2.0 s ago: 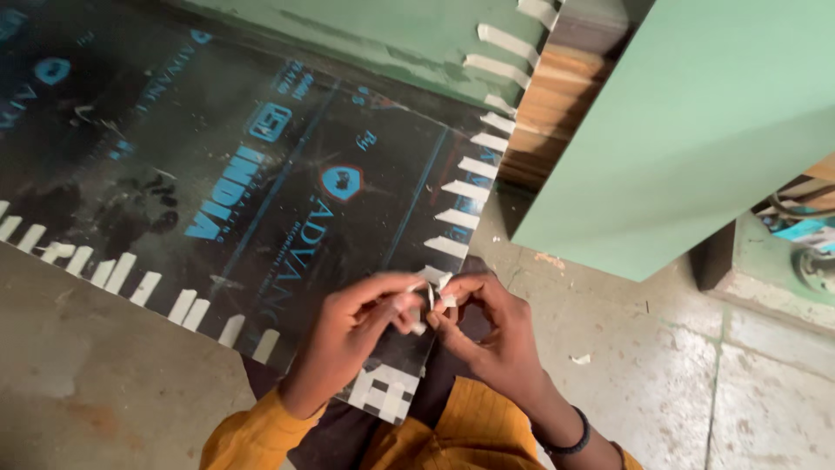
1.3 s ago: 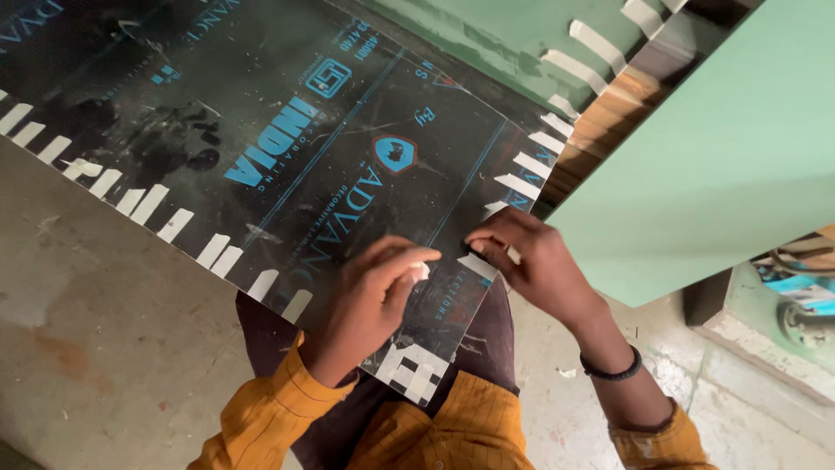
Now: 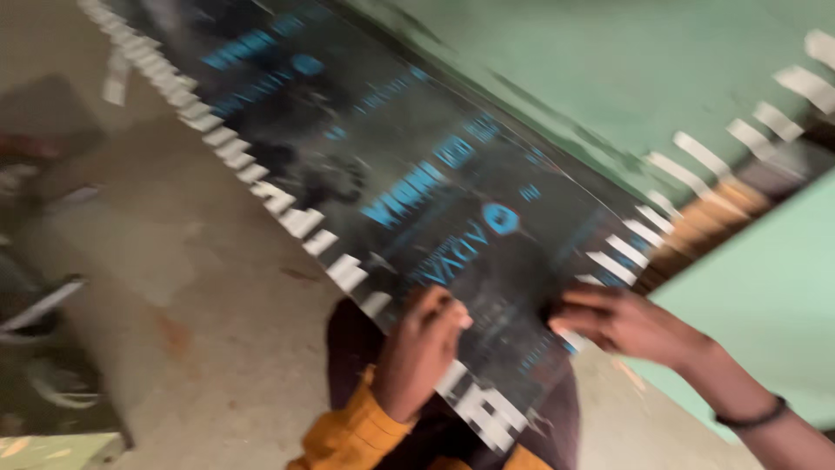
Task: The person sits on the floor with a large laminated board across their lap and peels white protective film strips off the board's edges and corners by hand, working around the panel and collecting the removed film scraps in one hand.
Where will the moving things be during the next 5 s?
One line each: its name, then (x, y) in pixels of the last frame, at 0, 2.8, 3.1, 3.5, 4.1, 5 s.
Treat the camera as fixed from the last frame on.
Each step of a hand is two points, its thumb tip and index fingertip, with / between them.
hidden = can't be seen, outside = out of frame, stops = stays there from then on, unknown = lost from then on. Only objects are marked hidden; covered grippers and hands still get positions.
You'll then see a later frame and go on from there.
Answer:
crumpled wad of white tape scraps: (459, 315) (535, 193) (540, 224) (540, 230) (538, 232) (579, 230)
white tape strip: (611, 286) (611, 286) (611, 286) (601, 264) (598, 266) (613, 311)
left hand: (460, 320)/(461, 312) (562, 197)/(556, 180) (565, 238)/(570, 213) (565, 245)/(562, 241) (563, 245)/(561, 242) (601, 242)/(590, 250)

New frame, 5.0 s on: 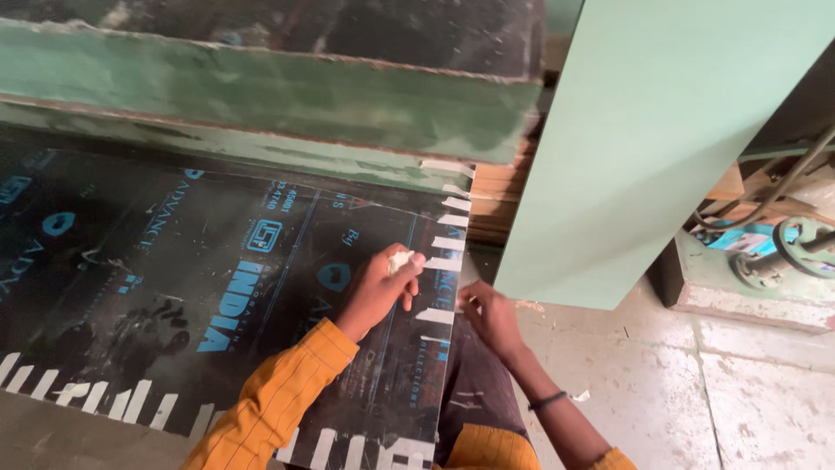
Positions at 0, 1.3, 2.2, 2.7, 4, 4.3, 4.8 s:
crumpled wad of white tape scraps: (399, 261) (382, 268) (401, 297) (403, 398) (391, 266) (388, 266) (374, 257)
white tape strip: (444, 264) (444, 264) (469, 271) (497, 283) hidden hidden hidden
left hand: (419, 262)/(417, 271) (389, 263)/(400, 258) (409, 290)/(417, 291) (435, 385)/(431, 383) (393, 251)/(397, 265) (404, 256)/(397, 265) (398, 251)/(383, 261)
right hand: (463, 305)/(467, 303) (441, 263)/(439, 256) (464, 276)/(461, 260) (460, 276)/(466, 274) (447, 233)/(445, 230) (447, 238)/(441, 234) (443, 246)/(442, 238)

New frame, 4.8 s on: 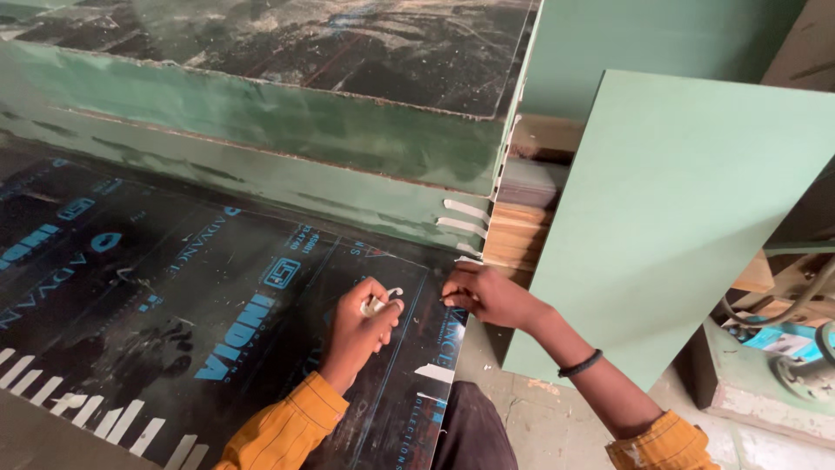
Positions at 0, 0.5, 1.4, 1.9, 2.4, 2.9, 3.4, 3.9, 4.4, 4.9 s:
crumpled wad of white tape scraps: (378, 304) (400, 309) (453, 342) (408, 305) (402, 300) (412, 290) (409, 294) (399, 304) (429, 264) (442, 257)
white tape strip: (463, 279) (463, 279) (463, 279) (463, 279) (463, 279) (463, 279) (462, 280) (478, 280) (466, 330) (477, 341)
left hand: (403, 300)/(387, 309) (413, 303)/(423, 300) (463, 341)/(475, 311) (430, 300)/(429, 305) (423, 299)/(424, 300) (429, 292)/(430, 292) (428, 296)/(428, 295) (424, 303)/(415, 300) (445, 266)/(446, 260) (456, 264)/(449, 264)
right hand: (450, 301)/(450, 294) (453, 302)/(455, 294) (499, 315)/(476, 332) (468, 268)/(466, 263) (468, 274)/(462, 271) (460, 278)/(464, 270) (469, 276)/(468, 271) (490, 287)/(492, 276) (479, 325)/(477, 325) (487, 332)/(485, 334)

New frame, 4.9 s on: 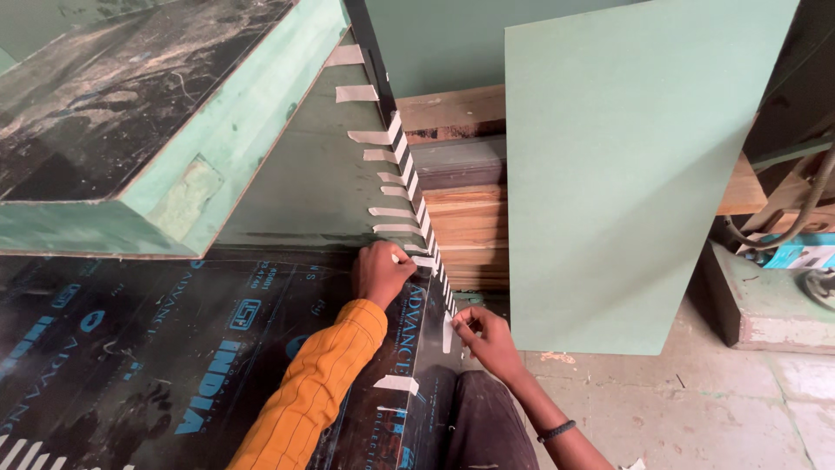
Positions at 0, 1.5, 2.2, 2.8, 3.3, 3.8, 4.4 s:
crumpled wad of white tape scraps: (394, 258) (415, 270) (394, 284) (384, 288) (408, 280) (419, 299) (381, 379)
white tape strip: (447, 333) (439, 270) hidden hidden hidden hidden hidden
white tape strip: (423, 261) (423, 261) (423, 261) (423, 261) (428, 264) (434, 301) hidden
left hand: (410, 262)/(403, 264) (441, 265)/(420, 270) (413, 283)/(411, 275) (405, 286)/(403, 282) (429, 293)/(426, 251) (425, 300)/(422, 296) (418, 375)/(391, 361)
right hand: (454, 322)/(456, 324) (454, 265)/(446, 264) (445, 274)/(440, 276) (446, 275)/(438, 278) (453, 277)/(448, 281) (468, 312)/(470, 312) (662, 391)/(696, 379)

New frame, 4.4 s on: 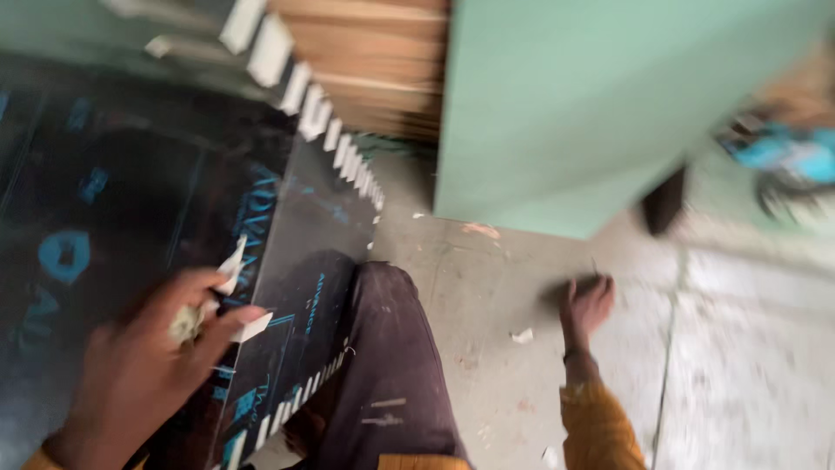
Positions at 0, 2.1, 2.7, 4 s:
crumpled wad of white tape scraps: (190, 321) (144, 236) (283, 427) (335, 355)
wide white tape strip: (253, 326) (253, 326) (253, 326) (237, 296)
left hand: (256, 313)/(216, 287) (186, 270)/(140, 238) (253, 404)/(269, 419) (314, 334)/(272, 317)
right hand: (569, 276)/(605, 269) (461, 230)/(467, 229) (269, 282)/(258, 273) (185, 298)/(176, 285)

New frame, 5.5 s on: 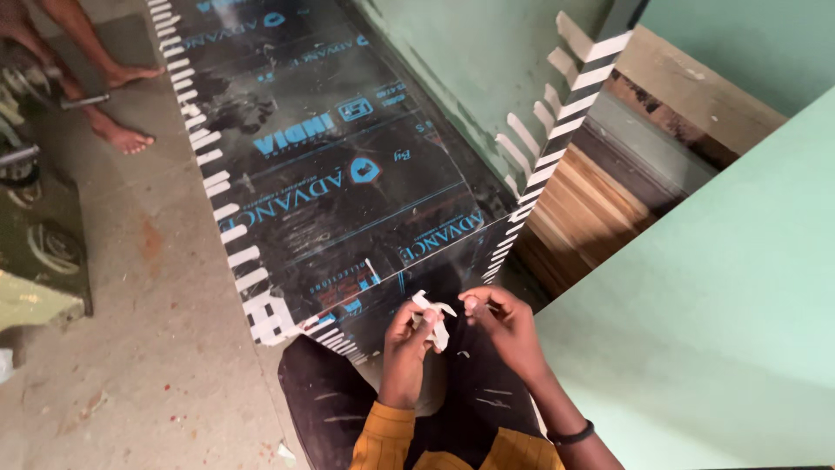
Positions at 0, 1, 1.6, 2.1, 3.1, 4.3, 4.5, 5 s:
crumpled wad of white tape scraps: (432, 322) (483, 331) (535, 223) (519, 116) hidden (536, 41) (543, 65) (515, 71)
left hand: (428, 313)/(436, 315) (471, 317)/(477, 313) (530, 225)/(522, 193) (548, 93)/(545, 69) outside outside/(562, 10) outside/(565, 40) outside/(544, 28)
right hand: (466, 308)/(460, 304) (499, 328)/(500, 322) (557, 241)/(562, 234) (634, 98)/(643, 81) (670, 20)/(676, 5) outside outside outside

